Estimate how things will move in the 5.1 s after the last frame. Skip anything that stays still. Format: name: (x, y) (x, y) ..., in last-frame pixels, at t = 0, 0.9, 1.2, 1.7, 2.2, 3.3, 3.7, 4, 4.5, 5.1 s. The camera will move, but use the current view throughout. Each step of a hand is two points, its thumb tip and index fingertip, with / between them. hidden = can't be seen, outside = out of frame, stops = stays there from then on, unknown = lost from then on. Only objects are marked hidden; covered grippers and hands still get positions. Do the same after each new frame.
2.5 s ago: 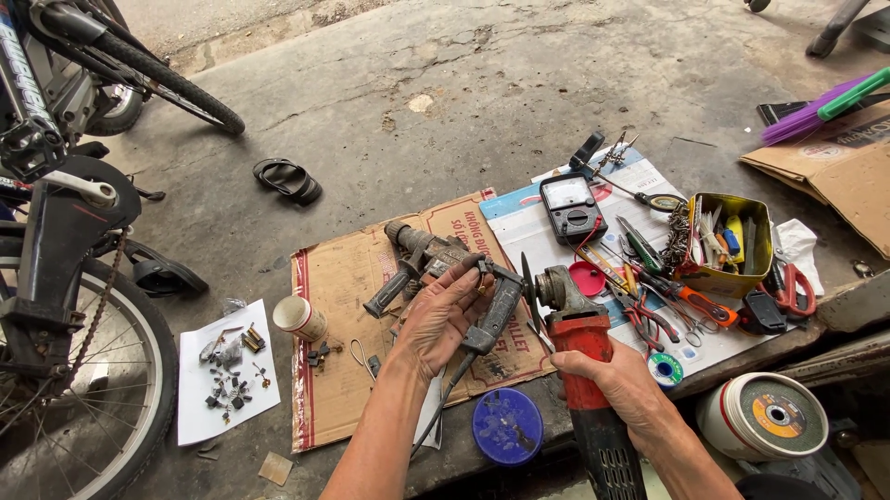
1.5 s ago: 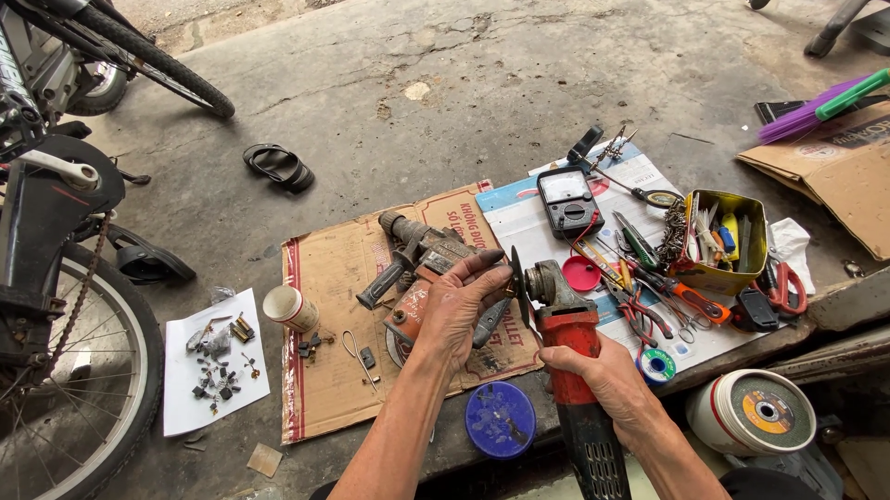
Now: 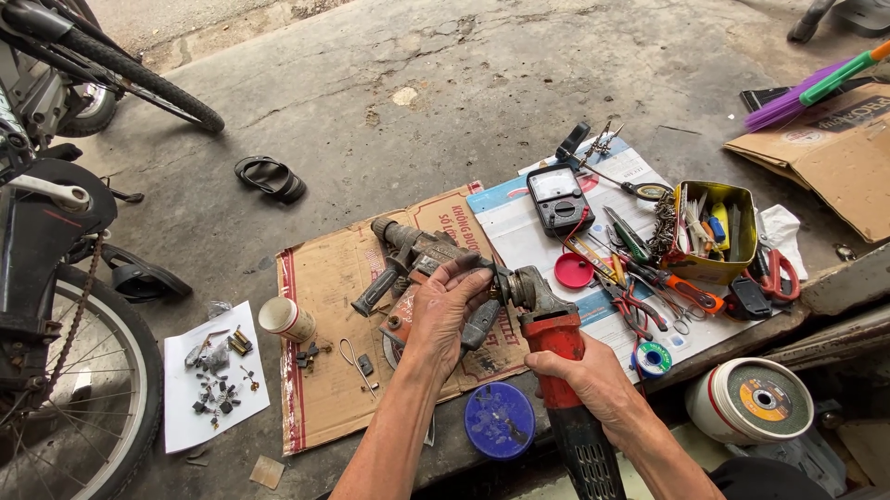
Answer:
red and black angle grinder: (562, 364) (575, 357) (574, 356) (584, 361) (587, 416) outside outside outside outside outside
carbon brush with spring and brass cap: (491, 272) (474, 268) (471, 271) (471, 339) (463, 439) (460, 482) (466, 482) (471, 488) (472, 476) (495, 454)
left hand: (483, 277)/(476, 259) (462, 278)/(466, 258) (460, 280)/(463, 260) (458, 350)/(463, 327) (450, 455)/(446, 408) outside/(454, 460) outside/(461, 470) outside/(457, 454) (461, 490)/(467, 462) (483, 464)/(487, 435)
right hand: (533, 361)/(536, 353) (549, 347)/(552, 346) (549, 347)/(552, 344) (562, 343)/(559, 339) (570, 398)/(564, 391) (553, 488)/(550, 476) (557, 492)/(552, 478) (566, 493)/(559, 477) (573, 491)/(565, 473) (576, 492)/(568, 481)

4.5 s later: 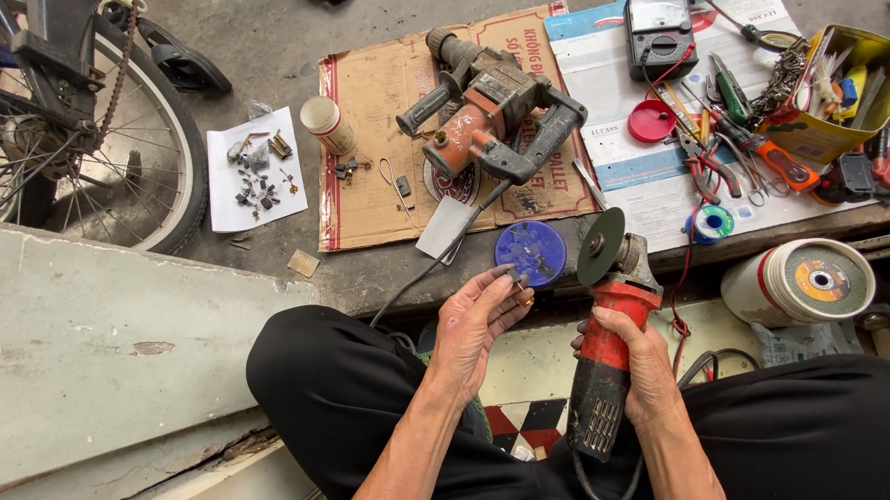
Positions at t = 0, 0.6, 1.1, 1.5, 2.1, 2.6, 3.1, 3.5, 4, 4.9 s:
red and black angle grinder: (610, 333) (614, 337) (639, 322) (637, 297) (614, 281) (611, 285) stops
carbon brush with spring and brass cap: (516, 279) (544, 261) (544, 237) (546, 205) (568, 167) (569, 169) (568, 172) stops
left hand: (505, 284)/(513, 270) (533, 263)/(538, 247) (530, 244)/(538, 230) (533, 210)/(540, 200) (562, 170)/(556, 144) (562, 173)/(555, 148) (560, 177)/(552, 153) stops
right hand: (605, 314)/(597, 307) (607, 316)/(598, 314) (626, 305)/(620, 302) (614, 277)/(615, 271) (593, 264)/(595, 260) (588, 270)/(588, 263) stops

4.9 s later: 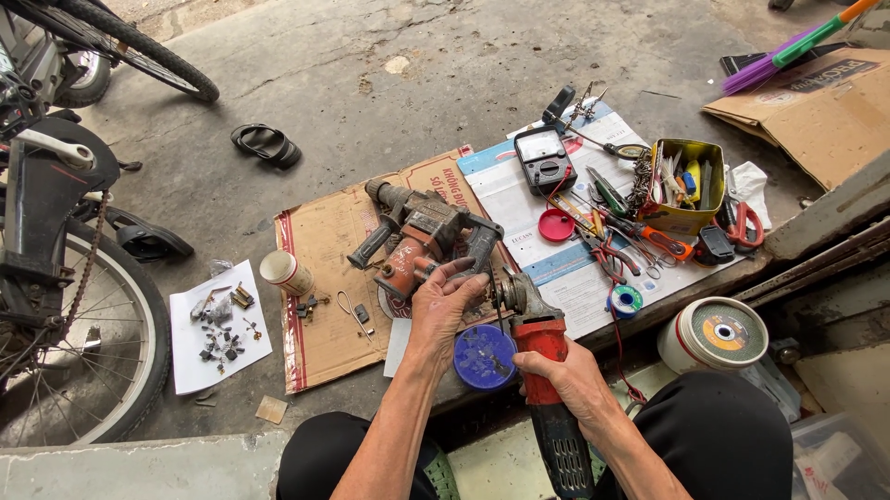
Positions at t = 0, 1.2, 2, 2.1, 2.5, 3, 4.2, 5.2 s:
red and black angle grinder: (545, 369) (561, 373) (568, 378) (569, 379) (569, 380) (567, 380) (555, 426) (557, 431)
carbon brush with spring and brass cap: (488, 278) (451, 333) (459, 340) (459, 340) (463, 341) (460, 344) (462, 395) (463, 411)
left hand: (482, 283)/(472, 262) (439, 336)/(440, 333) (440, 343)/(448, 327) (442, 342)/(450, 328) (445, 346)/(452, 328) (453, 356)/(454, 330) (457, 406)/(455, 375) (445, 399)/(461, 392)
right hand: (520, 360)/(522, 349) (542, 360)/(541, 357) (548, 365)/(549, 363) (548, 366)/(548, 366) (548, 368)/(548, 366) (540, 367)/(555, 364) (537, 407)/(536, 408) (537, 405)/(541, 413)

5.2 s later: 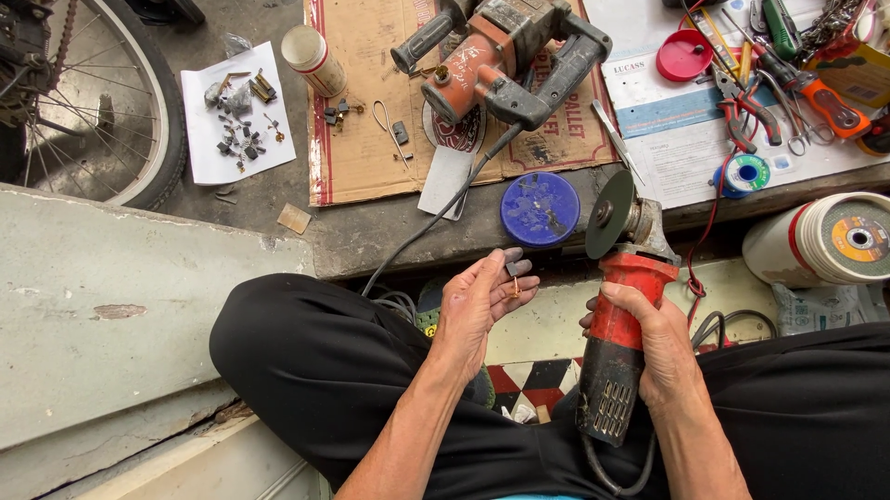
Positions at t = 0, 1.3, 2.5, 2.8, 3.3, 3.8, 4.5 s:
red and black angle grinder: (622, 314) (623, 313) (630, 313) (626, 308) (645, 278) (648, 275) (654, 277)
carbon brush with spring and brass cap: (516, 271) (517, 264) (521, 257) (533, 242) (596, 159) (612, 156) (620, 154)
left hand: (499, 254)/(516, 250) (512, 270)/(512, 250) (506, 260)/(519, 243) (523, 245)/(530, 229) (592, 162)/(589, 137) (612, 160)/(598, 121) (623, 158)/(606, 116)
right hand: (608, 283)/(606, 291) (609, 285)/(610, 292) (622, 292)/(614, 288) (618, 286)/(610, 282) (626, 261)/(623, 259) (628, 256)/(621, 248) (636, 260)/(630, 252)

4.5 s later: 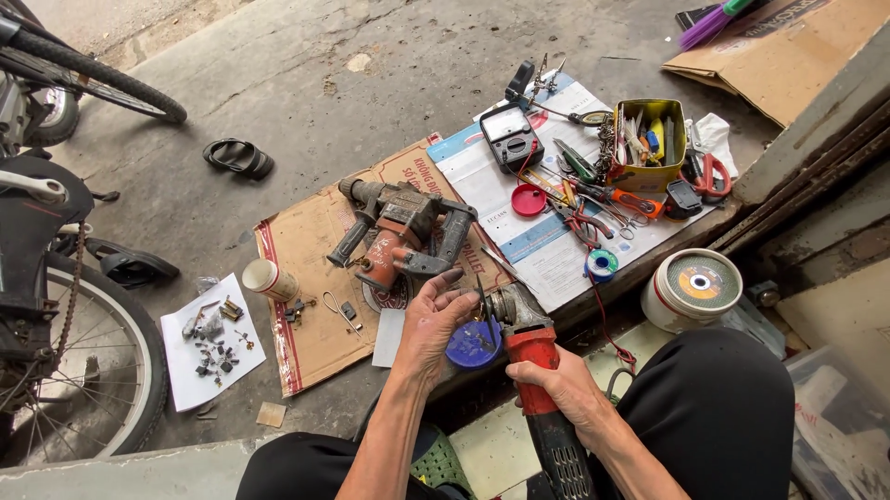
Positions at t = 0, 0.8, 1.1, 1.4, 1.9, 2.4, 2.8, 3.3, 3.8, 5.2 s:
red and black angle grinder: (537, 379) (539, 382) (539, 382) (540, 384) (540, 384) (551, 395) (568, 333) (590, 227) (564, 235) (578, 243)
carbon brush with spring and brass cap: (476, 296) (476, 297) (476, 297) (477, 297) (475, 293) (442, 285) (429, 316) (415, 315) (423, 314) (432, 353)
left hand: (473, 300)/(460, 272) (475, 302)/(463, 272) (475, 302)/(464, 271) (474, 301)/(463, 271) (473, 298)/(462, 268) (434, 292)/(436, 272) (418, 323)/(431, 313) (407, 325)/(419, 306) (407, 325)/(426, 302) (425, 343)/(429, 343)
right hand: (515, 371)/(516, 364) (517, 375)/(519, 368) (518, 376)/(520, 368) (518, 377)/(522, 370) (518, 380)/(521, 371) (526, 386)/(528, 381) (541, 322)/(547, 319) (578, 198)/(576, 203) (548, 208)/(547, 211) (566, 216)/(560, 225)

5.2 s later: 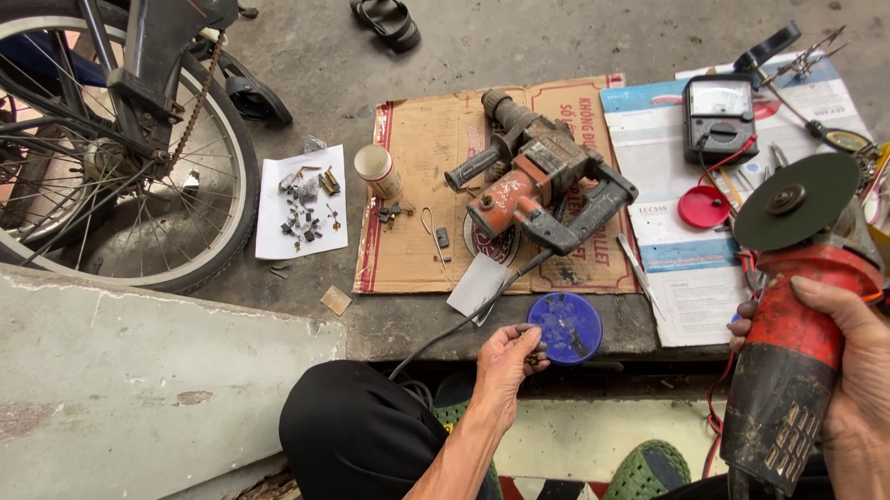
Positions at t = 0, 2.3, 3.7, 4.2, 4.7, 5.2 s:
red and black angle grinder: (798, 322) (792, 323) (773, 335) (765, 334) (755, 333) (745, 331)
carbon brush with spring and brass cap: (537, 343) (434, 257) (434, 257) (434, 257) (434, 257) hidden
carbon brush with spring and brass cap: hidden (411, 255) (407, 251) (402, 251) (415, 245) (470, 230)
left hand: (535, 332)/(535, 330) (430, 255)/(423, 259) (432, 245)/(409, 254) (412, 241)/(409, 253) (402, 231)/(410, 231) (458, 245)/(469, 214)
right hand: (809, 286)/(777, 283) (796, 287)/(763, 298) (788, 315)/(761, 296) unknown

